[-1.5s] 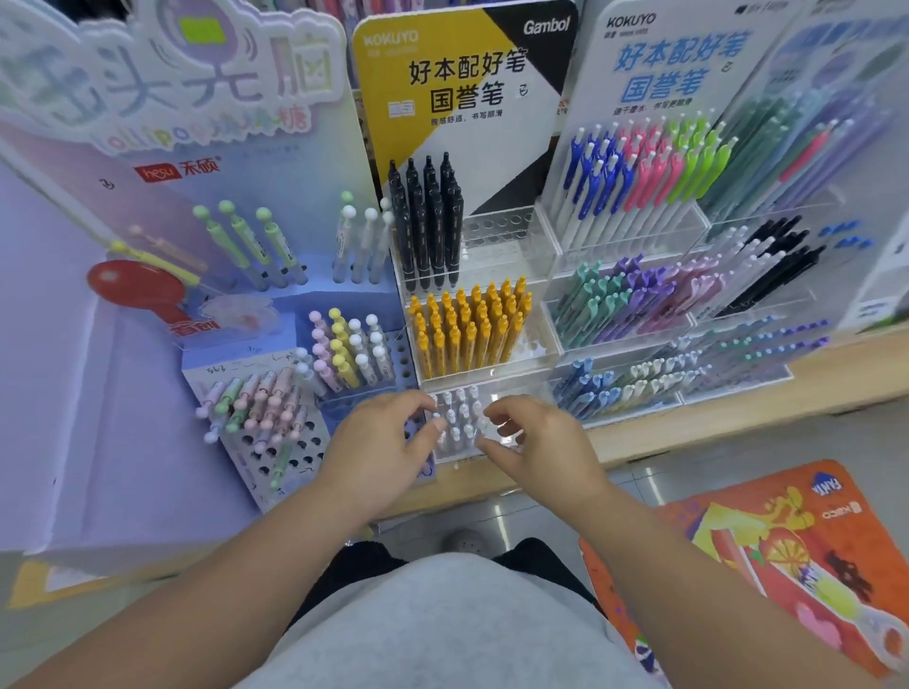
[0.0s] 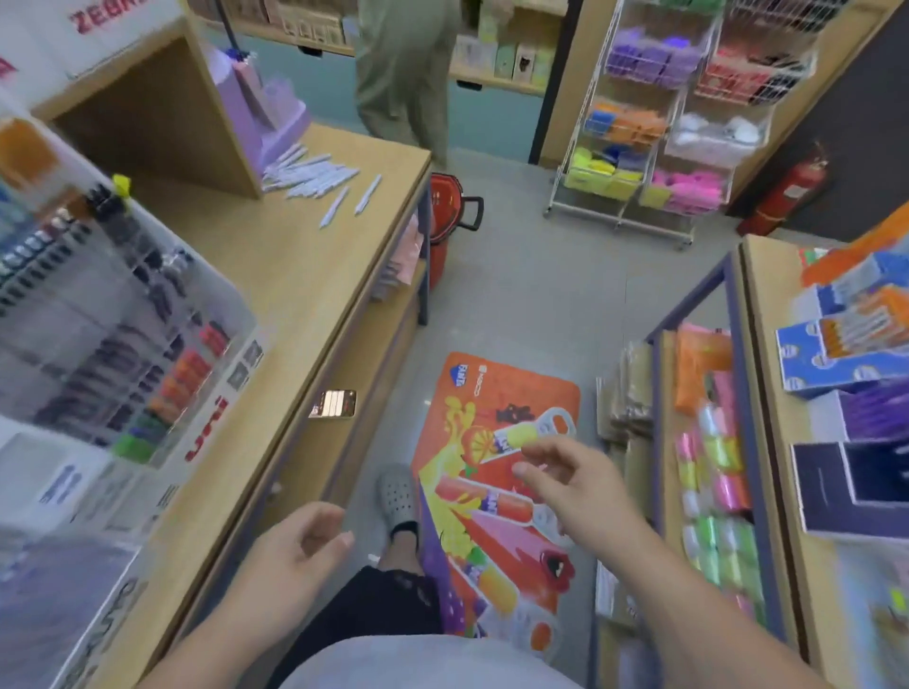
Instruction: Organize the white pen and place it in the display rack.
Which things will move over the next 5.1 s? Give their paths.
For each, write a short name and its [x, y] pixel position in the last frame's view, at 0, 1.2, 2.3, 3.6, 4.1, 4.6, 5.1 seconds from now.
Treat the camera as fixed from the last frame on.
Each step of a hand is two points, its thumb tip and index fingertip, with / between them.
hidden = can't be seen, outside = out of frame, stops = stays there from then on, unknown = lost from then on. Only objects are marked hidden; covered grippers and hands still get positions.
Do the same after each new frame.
left hand: [352, 539]/[354, 530] [381, 172]/[375, 172] [300, 176]/[315, 182] [308, 158]/[305, 161] [306, 158]/[303, 164] [304, 161]/[304, 161] [307, 166]/[304, 167]
right hand: [518, 468]/[523, 459] [395, 83]/[397, 86] [295, 152]/[285, 155] [318, 157]/[307, 163] [318, 154]/[307, 153] [302, 153]/[305, 163] [265, 150]/[268, 165]

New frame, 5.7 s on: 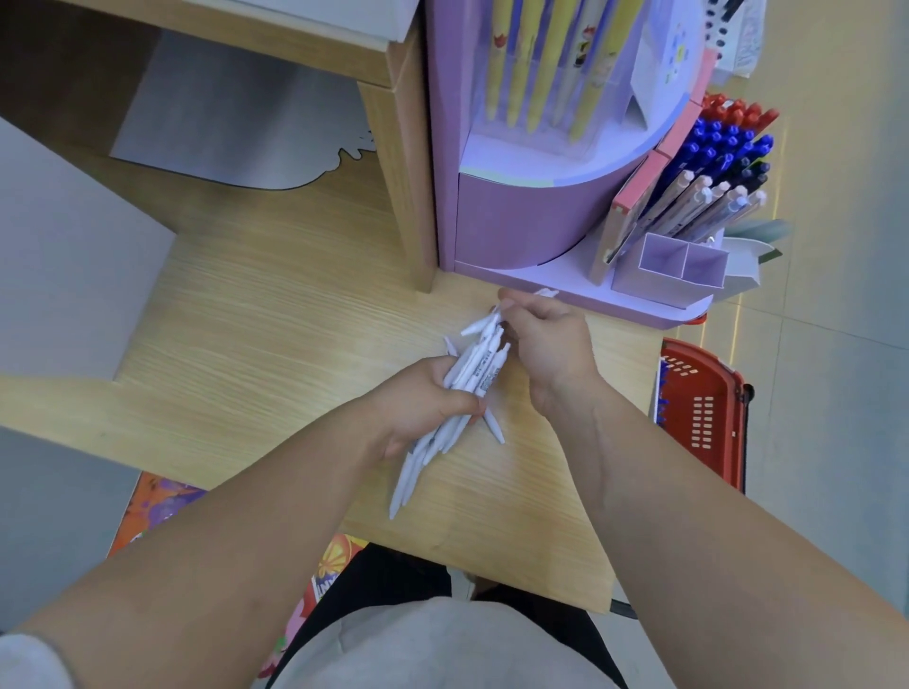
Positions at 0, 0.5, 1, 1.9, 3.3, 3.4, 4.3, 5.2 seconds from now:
bunch of white pens: [452, 402] [426, 374] [416, 394] [371, 354] [360, 383] [347, 379] [267, 376] [242, 504]
white pen: [480, 401] [480, 401] [492, 391] [477, 451] hidden hidden [218, 325] outside
white pen: [504, 313] [517, 356] [528, 353] [511, 388] [410, 330] [409, 325] [379, 325] [438, 411]
left hand: [483, 405]/[485, 397] [452, 362]/[456, 343] [445, 385]/[443, 368] [372, 318]/[363, 317] [377, 362]/[385, 343] [363, 362]/[371, 340] [288, 361]/[290, 351] [222, 471]/[250, 449]
right hand: [506, 307]/[496, 297] [486, 383]/[488, 378] [504, 406]/[511, 392] [484, 445]/[519, 448] [389, 365]/[341, 370] [375, 363]/[345, 342] [367, 339]/[379, 346] [423, 433]/[407, 443]

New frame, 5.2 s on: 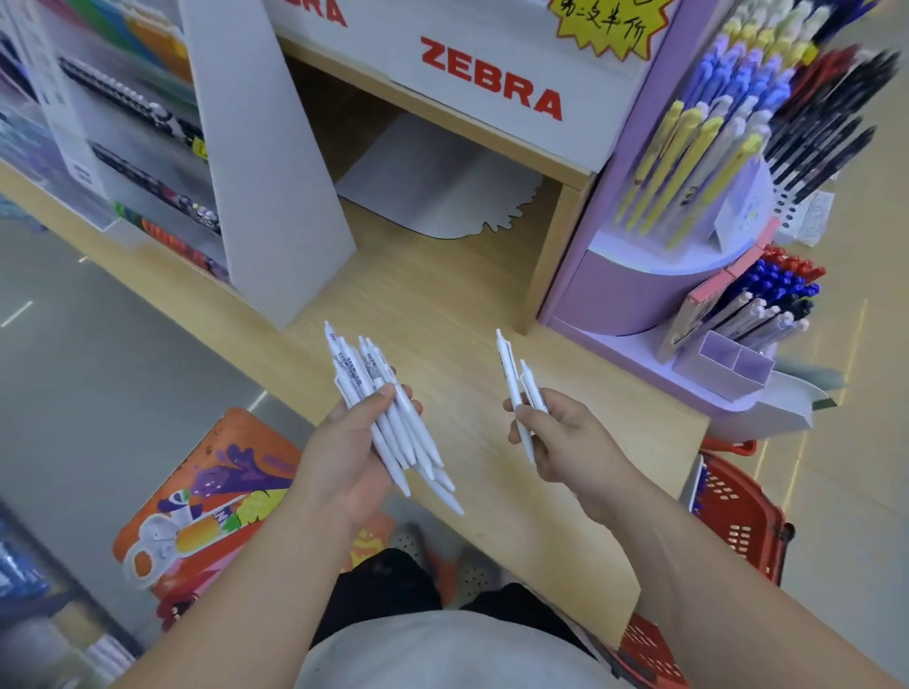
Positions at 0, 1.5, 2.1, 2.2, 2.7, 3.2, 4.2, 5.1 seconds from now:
bunch of white pens: [389, 415] outside outside outside outside outside outside outside
white pen: [513, 393] outside outside outside outside outside hidden hidden
white pen: [534, 395] outside outside outside outside outside outside outside
left hand: [390, 386]/[402, 383] outside outside outside outside outside outside outside
right hand: [519, 408]/[505, 413] outside outside outside outside outside outside outside

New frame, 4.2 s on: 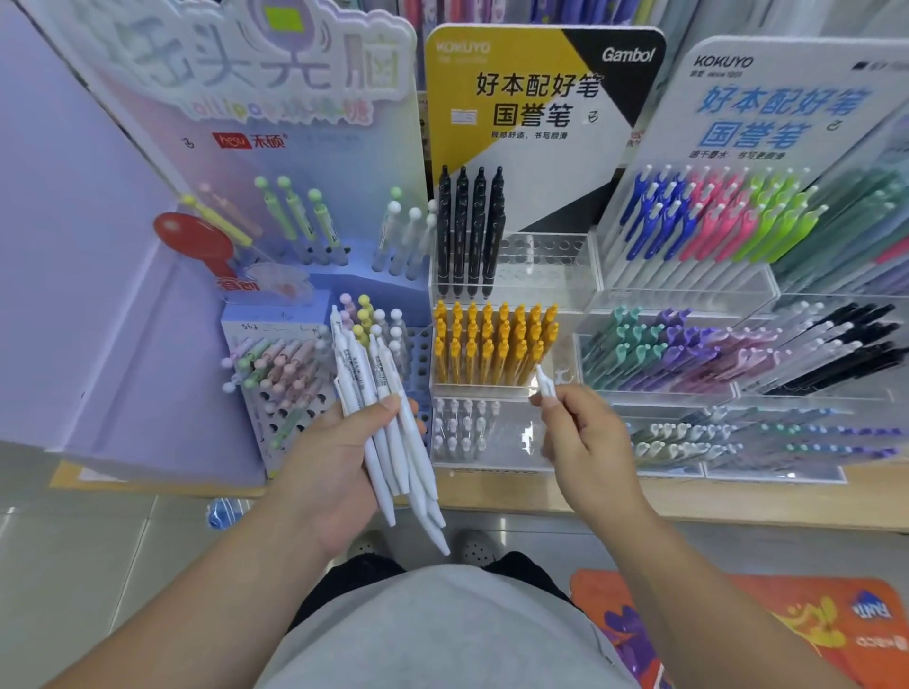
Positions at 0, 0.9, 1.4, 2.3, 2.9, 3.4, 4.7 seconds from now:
bunch of white pens: [386, 426] [390, 428] [408, 413] [446, 419] [417, 425] [409, 426] [429, 443]
white pen: [545, 386] [514, 412] hidden hidden hidden hidden hidden
white pen: hidden hidden hidden [579, 285] [554, 410] [515, 416] hidden
left hand: [398, 402]/[406, 388] [404, 415]/[413, 396] [425, 403]/[437, 383] [470, 405]/[490, 388] [434, 399]/[449, 391] [426, 405]/[444, 400] [447, 423]/[460, 412]
right hand: [547, 394]/[533, 416] [507, 417]/[520, 431] [521, 403]/[521, 414] [630, 241]/[610, 231] [537, 407]/[540, 383] [498, 418]/[503, 410] [504, 420]/[499, 410]

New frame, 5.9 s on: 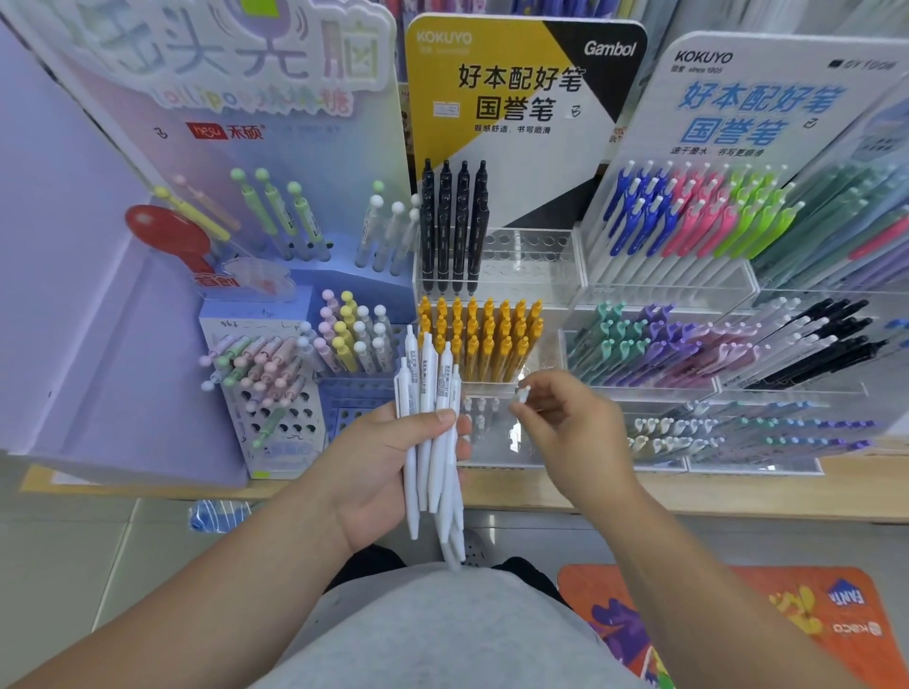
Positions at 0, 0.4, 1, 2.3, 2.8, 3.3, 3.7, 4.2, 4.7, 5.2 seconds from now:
bunch of white pens: [429, 440] [428, 445] [437, 449] [412, 476] [392, 483] [405, 481] [439, 480] [436, 469] [428, 468] [425, 471]
white pen: hidden hidden hidden [514, 420] [492, 436] hidden hidden hidden hidden hidden
white pen: hidden hidden hidden hidden hidden hidden [462, 442] [485, 430] [516, 420] [499, 434]
left hand: [454, 419]/[463, 400] [455, 422]/[463, 404] [461, 430]/[470, 415] [439, 457]/[458, 441] [423, 469]/[429, 468] [438, 469]/[441, 470] [487, 481]/[482, 456] [486, 453]/[479, 440] [466, 465]/[471, 437] [461, 472]/[457, 437]
right hand: [515, 407]/[520, 389] [505, 416]/[508, 398] [496, 431]/[498, 407] [527, 409]/[529, 390] [489, 444]/[494, 425] [479, 429]/[482, 417] [458, 415]/[470, 412] [505, 390]/[502, 370] [509, 428]/[510, 406] [498, 444]/[494, 420]

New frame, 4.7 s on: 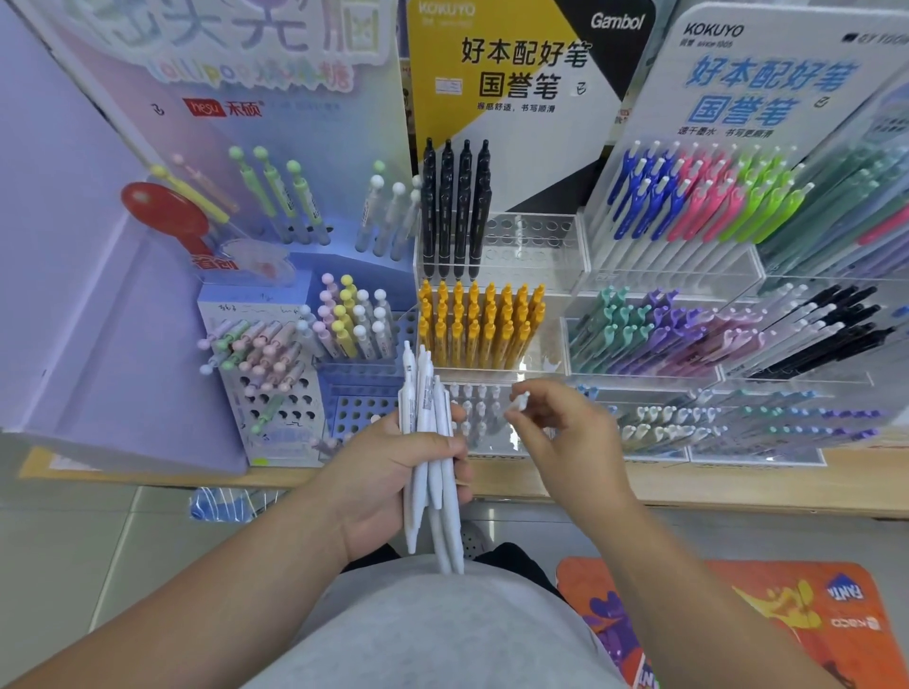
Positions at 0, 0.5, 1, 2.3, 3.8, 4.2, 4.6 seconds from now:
bunch of white pens: [428, 452] [424, 455] [429, 455] [435, 445] [443, 436] [467, 441] [460, 442]
white pen: [517, 406] [500, 422] [496, 423] hidden hidden hidden hidden
white pen: hidden hidden hidden hidden hidden [498, 410] [572, 379]
left hand: [466, 450]/[472, 421] [461, 456]/[457, 422] [465, 456]/[466, 433] [477, 438]/[480, 414] [483, 438]/[475, 424] [521, 453]/[513, 420] [497, 420]/[503, 412]
right hand: [509, 414]/[511, 392] [498, 432]/[495, 407] [494, 435]/[496, 414] [585, 340]/[588, 339] [517, 388]/[515, 373] [501, 372]/[512, 373] [599, 344]/[600, 325]

